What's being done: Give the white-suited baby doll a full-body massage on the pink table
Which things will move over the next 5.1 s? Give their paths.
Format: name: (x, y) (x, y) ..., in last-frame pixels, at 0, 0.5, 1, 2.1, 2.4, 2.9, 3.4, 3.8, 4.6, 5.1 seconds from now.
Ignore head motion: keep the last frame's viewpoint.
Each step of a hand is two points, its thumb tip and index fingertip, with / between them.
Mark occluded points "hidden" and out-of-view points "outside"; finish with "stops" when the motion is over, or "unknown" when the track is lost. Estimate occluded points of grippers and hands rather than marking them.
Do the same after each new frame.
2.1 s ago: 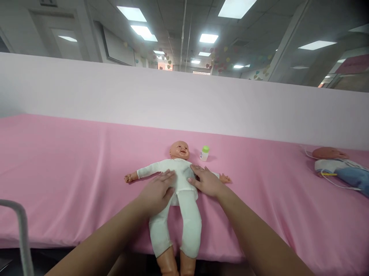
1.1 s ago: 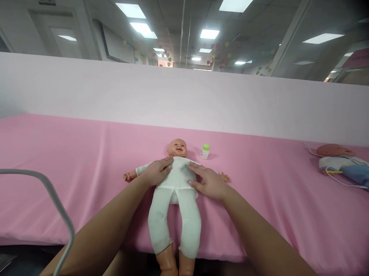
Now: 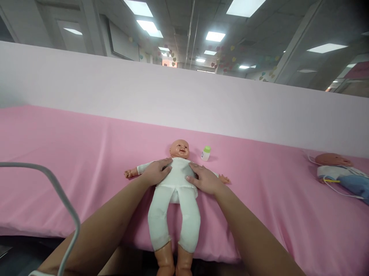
left hand: (171, 167)/(173, 160) (172, 198)/(183, 187) (178, 170)/(184, 164) (171, 167)/(174, 160) (171, 167)/(174, 162) (175, 207)/(185, 189) (185, 173)/(186, 166) (173, 163)/(176, 160) stops
right hand: (186, 178)/(187, 163) (189, 182)/(188, 164) (189, 183)/(188, 165) (175, 183)/(176, 165) (182, 173)/(187, 162) (186, 173)/(191, 172) (187, 173)/(191, 171) (189, 176)/(192, 174) (179, 181)/(179, 167) (199, 175)/(199, 169)

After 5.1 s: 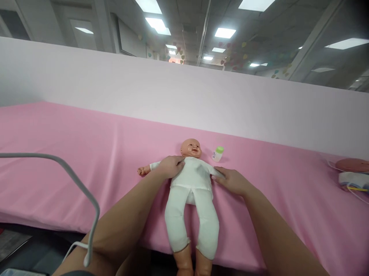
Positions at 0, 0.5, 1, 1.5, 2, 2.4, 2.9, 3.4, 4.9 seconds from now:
left hand: (184, 163)/(188, 160) (184, 162)/(188, 159) (181, 161)/(184, 160) (168, 161)/(167, 156) (150, 171)/(149, 163) (155, 157)/(149, 152) (153, 154)/(150, 155) (151, 157)/(152, 155) (156, 158)/(153, 155)
right hand: (213, 176)/(212, 170) (227, 178)/(231, 171) (231, 181)/(233, 173) (236, 186)/(235, 176) (235, 182)/(234, 175) (238, 169)/(238, 165) (237, 169)/(238, 168) (238, 168)/(237, 166) (234, 171)/(236, 170)

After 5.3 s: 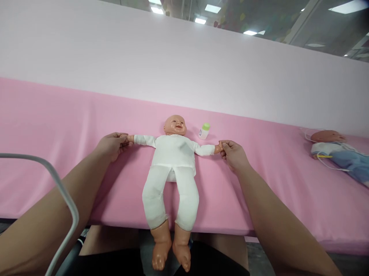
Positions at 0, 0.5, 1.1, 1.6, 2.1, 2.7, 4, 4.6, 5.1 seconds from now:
right hand: (219, 142)/(219, 144) (215, 150)/(218, 149) (216, 148)/(215, 145) (213, 150)/(215, 150) (216, 147)/(215, 145) (213, 148)/(216, 151) (215, 144)/(213, 150) (216, 149)/(213, 146) (213, 148)/(214, 144)

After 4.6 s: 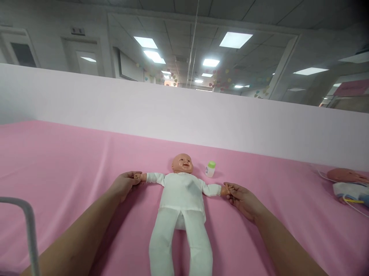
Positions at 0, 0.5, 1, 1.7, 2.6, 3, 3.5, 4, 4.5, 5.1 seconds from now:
left hand: (144, 179)/(143, 175) (143, 176)/(139, 172) (160, 171)/(157, 167) (175, 189)/(179, 190) (156, 167)/(154, 166) (173, 191)/(179, 187) (163, 174)/(165, 173) unknown
right hand: (227, 189)/(224, 184) (225, 188)/(225, 183) (218, 175)/(220, 167) (197, 196)/(189, 185) (217, 176)/(222, 170) (197, 197)/(188, 188) (210, 180)/(210, 172) (221, 181)/(222, 183) (211, 184)/(213, 173) (201, 195)/(196, 185)

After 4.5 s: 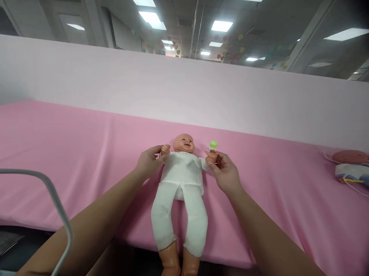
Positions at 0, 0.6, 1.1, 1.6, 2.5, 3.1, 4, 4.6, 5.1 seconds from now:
left hand: (167, 155)/(168, 151) (170, 165)/(176, 157) (152, 151)/(151, 151) (163, 152)/(162, 148) (167, 156)/(169, 152) (152, 147)/(152, 148) (172, 161)/(175, 154) (152, 150)/(152, 150) (167, 156)/(169, 149)
right hand: (209, 162)/(212, 153) (199, 172)/(194, 163) (222, 162)/(229, 158) (216, 160)/(225, 150) (212, 162)/(215, 155) (223, 159)/(230, 153) (201, 170)/(197, 161) (221, 163)/(220, 162) (204, 167)/(203, 158)

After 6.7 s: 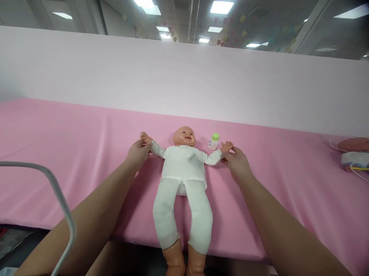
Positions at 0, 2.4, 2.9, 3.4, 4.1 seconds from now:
left hand: (151, 144)/(151, 145) (150, 248)/(163, 230) (169, 263)/(175, 239) (132, 256)/(134, 219) (168, 210)/(173, 188)
right hand: (221, 149)/(223, 146) (219, 152)/(222, 149) (219, 150)/(222, 148) (219, 150)/(226, 143) (192, 166)/(183, 163)

